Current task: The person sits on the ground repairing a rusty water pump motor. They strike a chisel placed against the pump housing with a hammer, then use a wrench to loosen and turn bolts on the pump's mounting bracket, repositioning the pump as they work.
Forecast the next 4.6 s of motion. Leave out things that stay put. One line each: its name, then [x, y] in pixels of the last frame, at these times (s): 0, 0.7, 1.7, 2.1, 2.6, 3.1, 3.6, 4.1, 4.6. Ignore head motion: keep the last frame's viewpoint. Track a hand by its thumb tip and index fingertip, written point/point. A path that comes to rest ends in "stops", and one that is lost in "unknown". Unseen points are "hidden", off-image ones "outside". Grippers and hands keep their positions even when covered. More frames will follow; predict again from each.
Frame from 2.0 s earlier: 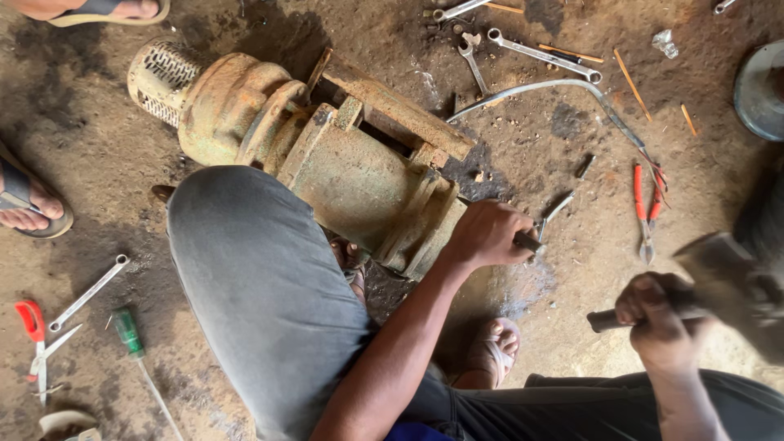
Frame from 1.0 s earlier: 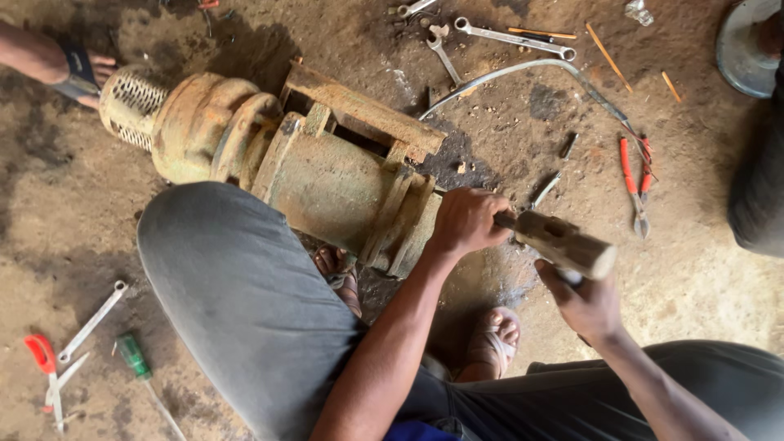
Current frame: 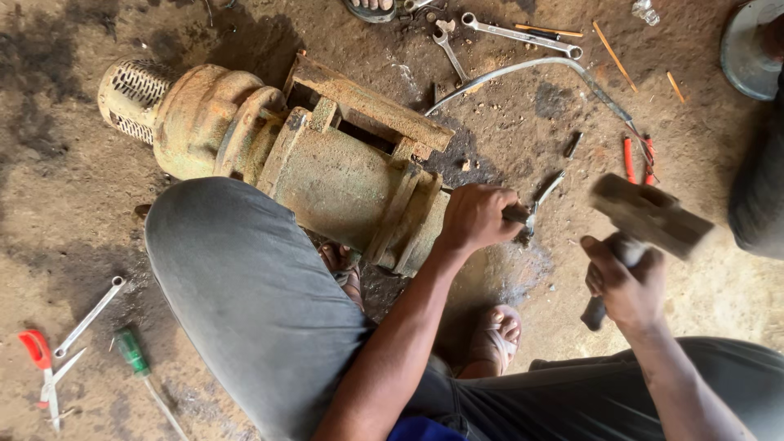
short-handled sledge hammer: [630, 247] [713, 288] [701, 261] [621, 235] [702, 276] [733, 262] [656, 236] [596, 239] [596, 227]
steel chisel: [495, 209] [496, 201] [496, 194] [491, 198] [498, 203] [504, 199] [500, 192] [497, 193] [494, 186]
left hand: [519, 212]/[511, 207] [521, 203]/[510, 204] [518, 191]/[507, 199] [515, 197]/[506, 197] [520, 201]/[508, 210] [524, 198]/[514, 200] [526, 190]/[514, 197] [521, 186]/[506, 198] [516, 173]/[506, 186]
right hand: [591, 248]/[599, 258] [652, 263]/[644, 284] [650, 238]/[641, 253] [580, 238]/[591, 253] [638, 254]/[648, 276] [670, 250]/[668, 279] [607, 243]/[623, 258] [558, 256]/[567, 266] [562, 243]/[562, 253]

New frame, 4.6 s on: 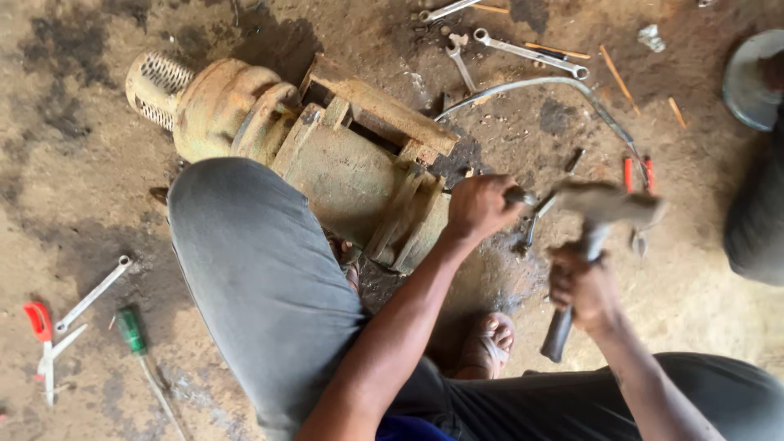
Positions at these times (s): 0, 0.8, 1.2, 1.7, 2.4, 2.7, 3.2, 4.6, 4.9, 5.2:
short-handled sledge hammer: [592, 239] [723, 287] [664, 262] [682, 306] [638, 252] [613, 245] [636, 246] [652, 296] [709, 278] [662, 262]
steel chisel: [495, 195] [502, 203] [501, 202] [501, 202] [500, 201] [500, 196] [504, 199] [496, 202] [508, 209] [497, 203]
left hand: [518, 183]/[507, 195] [520, 202]/[512, 207] [521, 195]/[512, 201] [523, 195]/[515, 200] [520, 194]/[512, 202] [524, 189]/[513, 193] [533, 196]/[522, 196] [523, 209]/[514, 201] [535, 209]/[523, 212] [519, 195]/[510, 206]
right hand: [558, 253]/[557, 263] [759, 256]/[736, 293] [615, 259]/[613, 276] [676, 283]/[684, 314] [585, 258]/[602, 281] [572, 259]/[576, 268] [593, 250]/[606, 272] [601, 269]/[610, 289] [647, 260]/[666, 292] [613, 257]/[630, 284]

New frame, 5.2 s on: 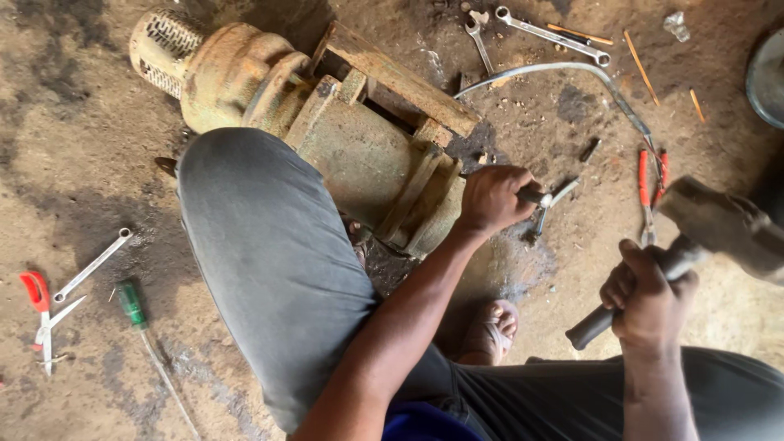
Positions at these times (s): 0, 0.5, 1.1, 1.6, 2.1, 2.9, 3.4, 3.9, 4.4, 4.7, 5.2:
short-handled sledge hammer: [680, 257] [707, 282] [715, 271] [644, 274] [732, 300] [619, 275] [705, 299] [667, 260] [598, 271] [694, 317] [603, 260]
steel chisel: [510, 191] [508, 195] [513, 198] [507, 193] [511, 191] [512, 189] [514, 189] [519, 191] [510, 192] [508, 192] [526, 202]
left hand: [533, 184]/[523, 195] [536, 182]/[521, 194] [543, 190]/[533, 199] [535, 182]/[525, 192] [542, 184]/[532, 191] [539, 184]/[532, 190] [541, 188]/[533, 190] [543, 191]/[531, 199] [539, 185]/[526, 194] [533, 188]/[526, 193] [549, 193]/[538, 205]
right hand: [629, 250]/[645, 278] [648, 274]/[657, 285] [662, 253]/[666, 283] [591, 260]/[594, 276] [620, 278]/[622, 303] [574, 262]/[584, 280] [595, 257]/[608, 274] [619, 255]/[632, 278] [555, 264]/[549, 275] [691, 286]/[694, 310] [564, 265]/[575, 282]

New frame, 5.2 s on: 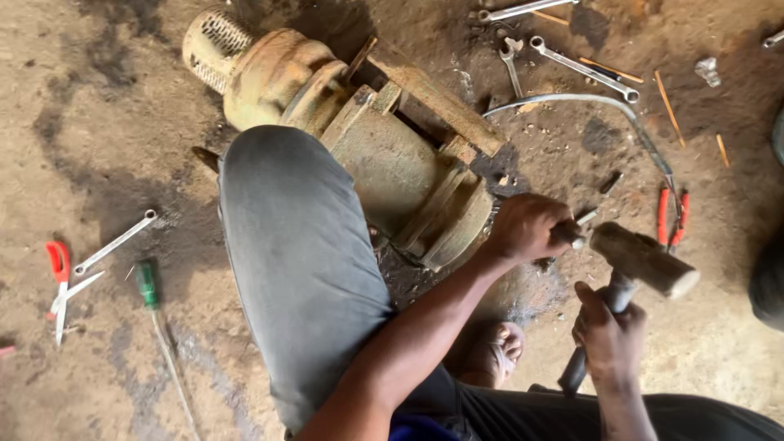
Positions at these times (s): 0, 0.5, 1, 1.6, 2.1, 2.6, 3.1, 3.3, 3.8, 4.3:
short-handled sledge hammer: [619, 292] [594, 268] [586, 300] [595, 296] stops
steel chisel: [544, 227] [517, 192] [526, 274] [499, 264] stops
small dark wrench: hidden hidden [496, 212] [504, 210] [536, 195] [521, 170] [497, 166] [497, 166] [503, 173] [502, 179]
left hand: [568, 220]/[555, 231] [549, 177]/[532, 202] [547, 261]/[539, 267] [496, 144]/[493, 133] [502, 131]/[487, 131] [492, 144]/[488, 138] [499, 102]/[478, 97] [504, 82]/[477, 102] [509, 73]/[484, 103] [504, 78]/[486, 88]
right hand: [577, 293]/[586, 311] [575, 271]/[578, 285] [586, 256]/[606, 254] [508, 212]/[512, 194] [543, 190]/[541, 186] [569, 140]/[553, 143] [529, 133]/[517, 133] [528, 126]/[516, 132] [549, 129]/[529, 140] [554, 131]/[530, 142]

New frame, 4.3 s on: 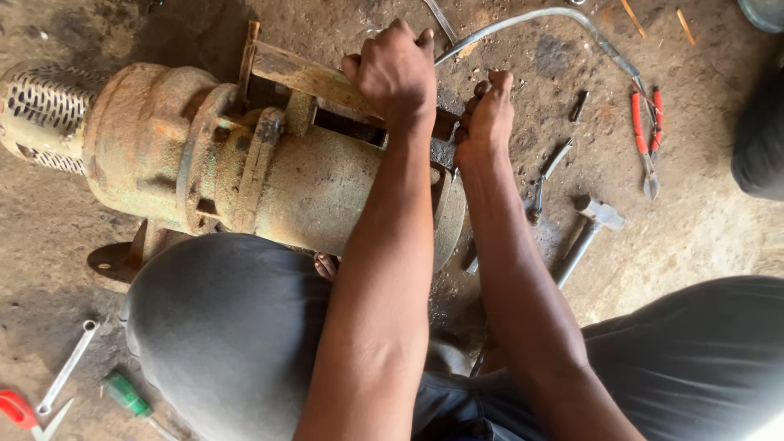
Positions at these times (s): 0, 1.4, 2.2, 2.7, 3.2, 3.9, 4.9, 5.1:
small dark wrench: [463, 145] [520, 173] [486, 156] [467, 146] [462, 146] [454, 146] hidden hidden
left hand: [429, 26]/[412, 45] [417, 31]/[405, 38] [411, 24]/[398, 34] [410, 28]/[399, 41] [412, 25]/[399, 40] [409, 23]/[398, 36] [414, 30]/[402, 41] [416, 27]/[404, 41]
right hand: [505, 72]/[481, 94] [598, 146]/[564, 167] [492, 105]/[460, 136] [540, 81]/[506, 111] [499, 76]/[460, 113] [486, 79]/[471, 104] [474, 204]/[447, 205] [430, 276]/[442, 251]

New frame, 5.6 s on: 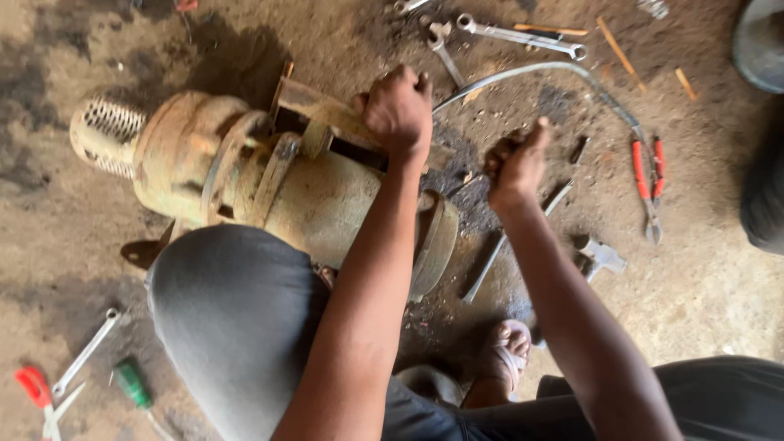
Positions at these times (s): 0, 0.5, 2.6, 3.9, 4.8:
small dark wrench: [478, 179] [461, 170] [482, 192] [479, 170] [490, 171]
right hand: [548, 117]/[523, 151] [486, 112]/[481, 137] [519, 155]/[489, 179] [528, 109]/[507, 142] [521, 111]/[510, 148]

